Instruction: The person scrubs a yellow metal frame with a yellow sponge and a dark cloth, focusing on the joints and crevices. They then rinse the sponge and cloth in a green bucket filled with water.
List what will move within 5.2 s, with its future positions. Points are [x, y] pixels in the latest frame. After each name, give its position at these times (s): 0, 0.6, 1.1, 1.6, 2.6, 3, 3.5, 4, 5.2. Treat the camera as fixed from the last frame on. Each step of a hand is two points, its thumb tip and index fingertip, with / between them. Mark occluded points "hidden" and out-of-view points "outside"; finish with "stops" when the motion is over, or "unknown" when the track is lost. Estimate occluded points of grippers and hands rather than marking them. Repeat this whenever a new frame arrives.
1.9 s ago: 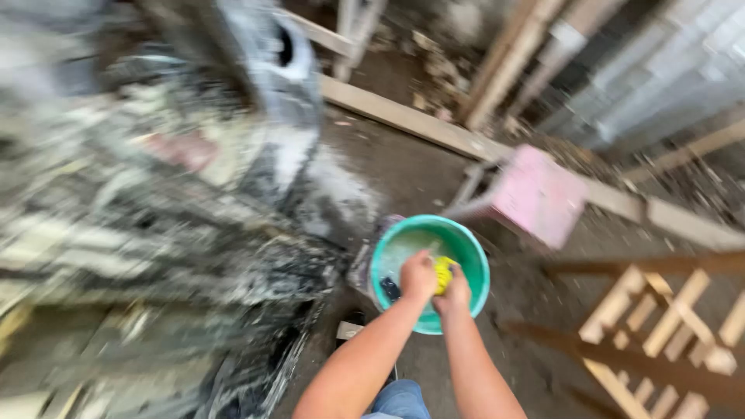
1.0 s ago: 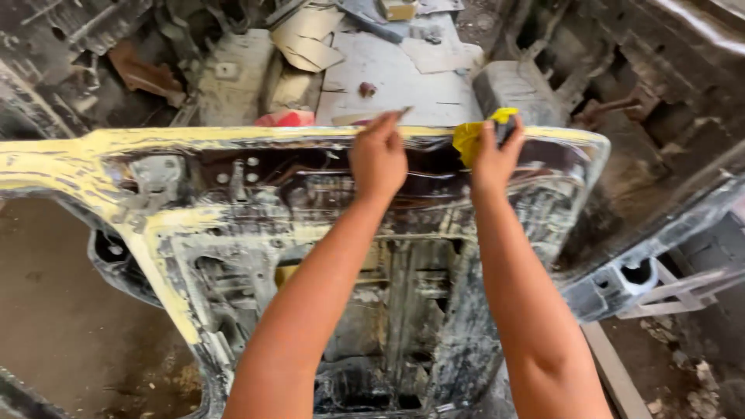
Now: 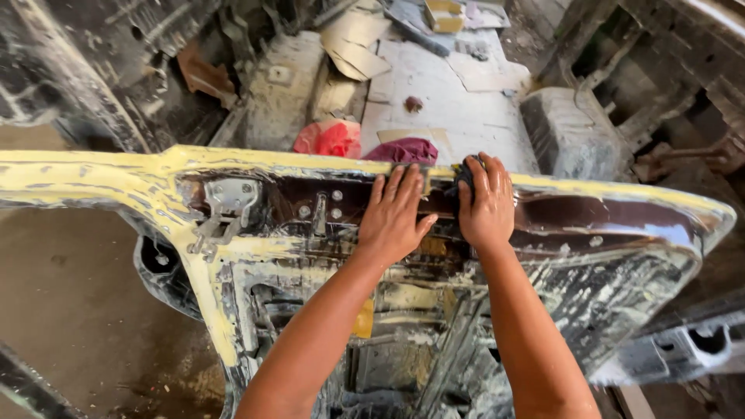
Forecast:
grey sandpaper piece: [407, 175] [320, 164] [341, 157] [285, 160] [303, 158] [298, 151] [317, 154] [227, 159] [281, 148]
yellow sponge with dark cloth: [468, 175] [441, 163] [401, 158] [305, 146] [415, 158] [417, 160] [421, 161] [237, 141] [403, 156]
left hand: [433, 213]/[414, 171] [375, 200]/[335, 168] [385, 203]/[348, 162] [329, 209]/[299, 169] [342, 200]/[307, 159] [345, 198]/[308, 155] [349, 208]/[319, 162] [278, 207]/[238, 162] [312, 209]/[291, 157]
right hand: [462, 182]/[470, 158] [435, 170]/[437, 150] [393, 163]/[397, 147] [304, 148]/[306, 136] [412, 149]/[418, 140] [415, 150]/[421, 143] [419, 154]/[426, 145] [232, 128]/[253, 134] [397, 148]/[410, 140]

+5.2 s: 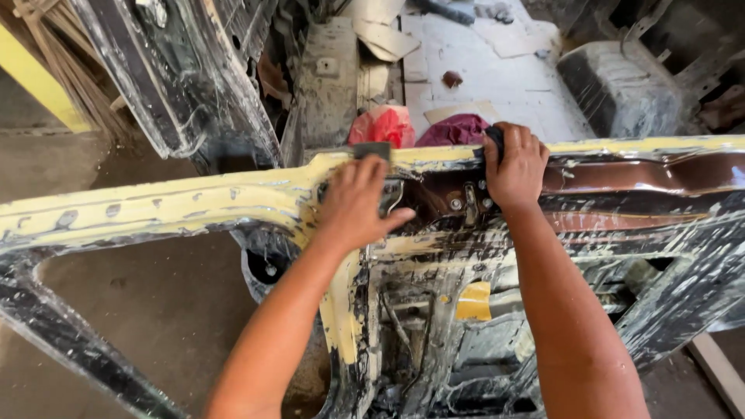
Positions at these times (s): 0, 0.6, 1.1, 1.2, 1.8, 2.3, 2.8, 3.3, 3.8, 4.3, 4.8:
grey sandpaper piece: [371, 152] [432, 161] [406, 149] [366, 147] [348, 154] [384, 157] [371, 159] [378, 157] [349, 162] [331, 165] [380, 160]
yellow sponge with dark cloth: [495, 143] [495, 145] [441, 149] [442, 144] [442, 146] [442, 145] [445, 148] [445, 146] [446, 142] [390, 146] [483, 143]
left hand: [413, 211]/[379, 160] [453, 221]/[422, 167] [442, 211]/[408, 160] [412, 210]/[375, 165] [403, 220]/[371, 165] [424, 222]/[396, 164] [397, 222]/[378, 166] [411, 233]/[394, 172] [379, 205]/[367, 172] [353, 216]/[337, 182] [386, 209]/[387, 171]
right hand: [489, 136]/[501, 125] [490, 136]/[501, 127] [433, 153]/[442, 126] [434, 150]/[443, 122] [435, 151]/[445, 124] [435, 153]/[445, 126] [438, 152]/[448, 126] [437, 153]/[448, 126] [438, 149]/[448, 123] [376, 149]/[390, 143] [462, 146]/[480, 136]

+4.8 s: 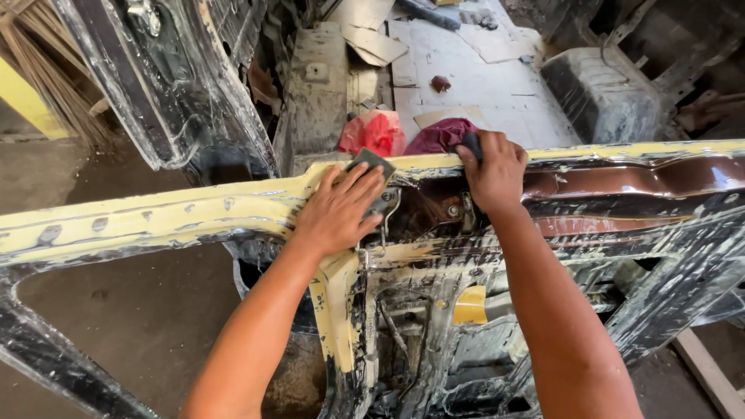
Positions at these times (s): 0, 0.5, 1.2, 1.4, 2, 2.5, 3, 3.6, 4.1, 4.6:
grey sandpaper piece: [371, 164] [381, 149] [432, 155] [341, 160] [343, 161] [327, 170] [302, 194] [276, 196] [240, 182] [302, 197]
yellow sponge with dark cloth: [471, 147] [481, 143] [481, 145] [484, 143] [483, 141] [483, 140] [477, 137] [372, 158] [336, 181] [348, 240]
left hand: [379, 213]/[378, 175] [391, 201]/[391, 165] [439, 211]/[434, 170] [371, 214]/[355, 171] [358, 208]/[350, 173] [350, 214]/[337, 178] [323, 229]/[319, 201] [314, 242]/[292, 201] [284, 228]/[257, 189] [313, 245]/[312, 205]
right hand: [452, 149]/[469, 140] [473, 142]/[488, 130] [471, 142]/[485, 130] [473, 142]/[487, 131] [472, 141]/[486, 130] [472, 140]/[486, 127] [468, 138]/[483, 129] [362, 158]/[368, 142] [304, 191]/[325, 194] [340, 263]/[328, 251]

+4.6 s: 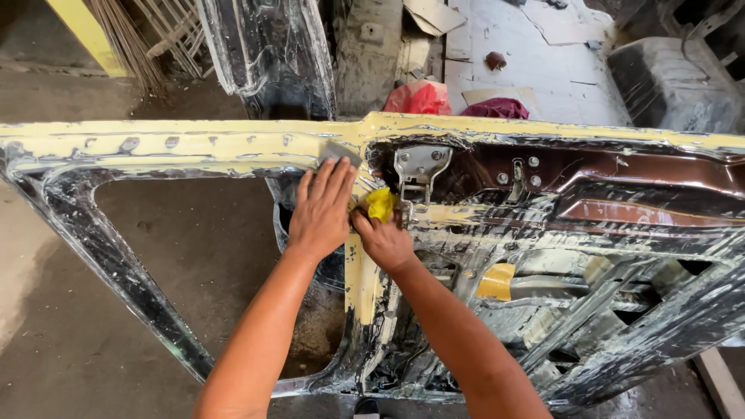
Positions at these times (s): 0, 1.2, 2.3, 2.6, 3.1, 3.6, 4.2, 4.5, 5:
grey sandpaper piece: [339, 156] [372, 166] [379, 168] [400, 206] [376, 170] [364, 162] [401, 208] stops
yellow sponge with dark cloth: [377, 205] [544, 133] [410, 147] [414, 155] stops
left hand: [344, 204]/[348, 165] [380, 221]/[383, 181] [377, 219]/[382, 178] [391, 252]/[401, 213] [376, 223]/[378, 183] [378, 211]/[375, 171] [382, 245]/[392, 203] [388, 245]/[397, 205] [390, 252]/[395, 209]
right hand: [367, 226]/[356, 214] [515, 140]/[534, 131] [405, 151]/[415, 127] [406, 156]/[420, 150] stops

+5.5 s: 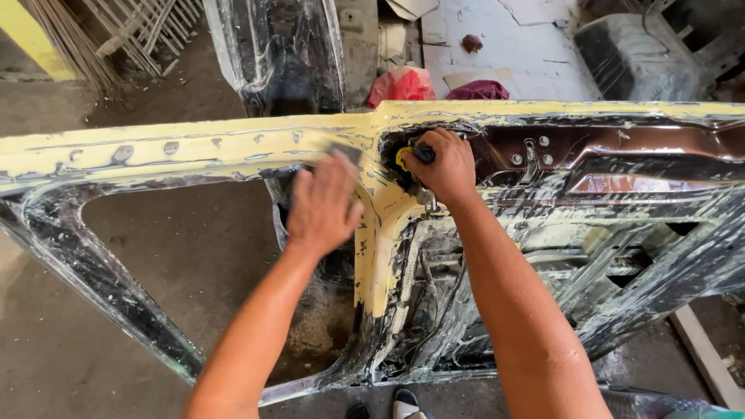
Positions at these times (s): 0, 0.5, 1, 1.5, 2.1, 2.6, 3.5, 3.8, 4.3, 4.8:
grey sandpaper piece: [343, 155] [364, 159] [353, 152] [397, 186] [342, 154] [383, 194] [394, 242] [389, 191] [409, 232] [398, 209]
left hand: [360, 198]/[341, 157] [386, 211]/[375, 167] [373, 194]/[348, 153] [394, 241]/[392, 196] [365, 193]/[343, 154] [377, 246]/[385, 203] [379, 268]/[393, 233] [383, 238]/[389, 201] [395, 267]/[408, 227] [378, 243]/[386, 206]

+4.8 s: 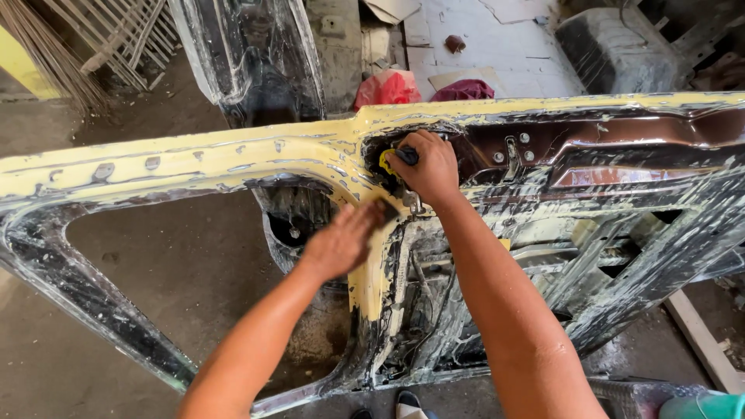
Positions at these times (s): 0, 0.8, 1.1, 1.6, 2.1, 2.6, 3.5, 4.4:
grey sandpaper piece: [384, 208] [378, 214] [333, 157] [355, 172] [384, 192] [377, 195] [359, 179] [350, 170]
left hand: [365, 242]/[371, 205] [380, 257]/[388, 218] [353, 205]/[350, 167] [367, 218]/[370, 181] [380, 224]/[377, 180] [350, 228]/[362, 203] [361, 224]/[364, 184] [363, 214]/[352, 173]

